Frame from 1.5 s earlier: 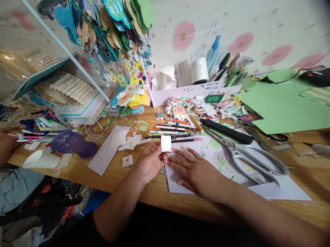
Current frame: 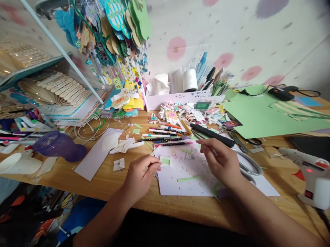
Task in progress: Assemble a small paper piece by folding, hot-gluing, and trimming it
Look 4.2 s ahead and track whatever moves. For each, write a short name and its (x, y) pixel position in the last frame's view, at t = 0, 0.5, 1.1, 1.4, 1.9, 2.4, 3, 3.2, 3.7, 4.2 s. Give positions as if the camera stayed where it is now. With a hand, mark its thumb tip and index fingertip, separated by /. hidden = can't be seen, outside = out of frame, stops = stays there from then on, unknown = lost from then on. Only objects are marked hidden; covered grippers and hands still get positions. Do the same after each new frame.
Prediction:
small white paper pad with green-framed face: (165, 161) (178, 161) stops
white hot glue gun: (310, 172) (310, 172) (310, 172) (310, 172) (310, 172) (310, 172) (310, 172) (310, 172) outside (216, 171)
left hand: (157, 162)/(159, 167) (150, 169)/(159, 168) (127, 146)/(129, 144) (128, 141)/(129, 140) (126, 132)/(128, 133) (129, 128)/(129, 127) (176, 157)/(179, 157) (174, 157)/(175, 159) (174, 152)/(176, 151) (170, 148)/(170, 144)
right hand: (203, 146)/(196, 143) (209, 144)/(201, 142) (204, 145)/(203, 143) (203, 146)/(201, 144) (200, 148)/(198, 147) (195, 150)/(191, 149) (214, 158)/(207, 155) (304, 199)/(313, 196) (307, 186)/(298, 191) (197, 174)/(193, 166)

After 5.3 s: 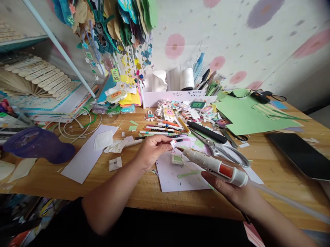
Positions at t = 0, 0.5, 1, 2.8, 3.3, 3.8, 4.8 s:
folded white paper square with dark mark: (115, 163) (115, 163) (115, 163) (116, 165) (126, 161) (174, 146) (174, 149)
white hot glue gun: (217, 167) (259, 162) (263, 165) hidden (251, 167) (224, 173) hidden
left hand: (175, 146)/(173, 143) (175, 155)/(178, 157) (178, 155)/(175, 159) (110, 169)/(112, 159) (126, 166)/(122, 163) (169, 150)/(167, 150) (171, 153)/(168, 154)
right hand: (202, 172)/(191, 162) (237, 163)/(231, 159) (243, 164)/(234, 163) unknown

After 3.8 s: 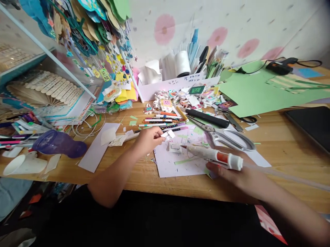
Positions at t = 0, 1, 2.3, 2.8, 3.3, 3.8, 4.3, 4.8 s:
small white paper pad with green-framed face: (175, 148) (175, 148) (175, 148) (175, 148) (175, 148) (175, 148) (175, 142) (167, 135)
folded white paper square with dark mark: (169, 135) (171, 139) (171, 140) (168, 137) (165, 132) stops
white hot glue gun: (216, 157) hidden hidden (259, 146) (280, 145) (300, 144) stops
left hand: (165, 139)/(162, 140) (166, 142)/(163, 143) (166, 144)/(165, 146) (164, 141)/(161, 143) (162, 136)/(157, 139) (162, 136)/(159, 135) (158, 133)/(157, 135) (160, 135)/(158, 137)

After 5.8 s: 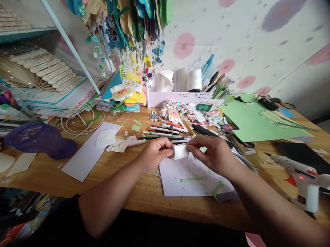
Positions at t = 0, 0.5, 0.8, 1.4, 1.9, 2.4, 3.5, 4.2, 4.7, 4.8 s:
small white paper pad with green-framed face: (180, 151) (179, 151) (177, 149) (176, 149) (173, 152) (171, 144) (173, 147) (175, 149) (172, 146) (170, 142)
large silver scissors: (242, 161) (242, 161) (242, 161) (242, 161) (242, 161) (225, 156) (211, 173) (211, 174) (223, 162) (220, 159)
left hand: (177, 151)/(173, 153) (178, 153)/(170, 150) (176, 151)/(168, 149) (178, 150)/(170, 152) (174, 153)/(174, 156) (171, 145)/(170, 146) (169, 145)/(174, 140) (171, 146)/(172, 147) (171, 141)/(172, 143) (170, 139)/(169, 140)
right hand: (189, 147)/(189, 151) (187, 145)/(188, 149) (182, 147)/(182, 149) (179, 147)/(181, 151) (181, 150)/(179, 152) (222, 152)/(221, 150) (209, 183)/(209, 157) (211, 181)/(208, 158) (217, 166)/(216, 150) (220, 163)/(218, 149)

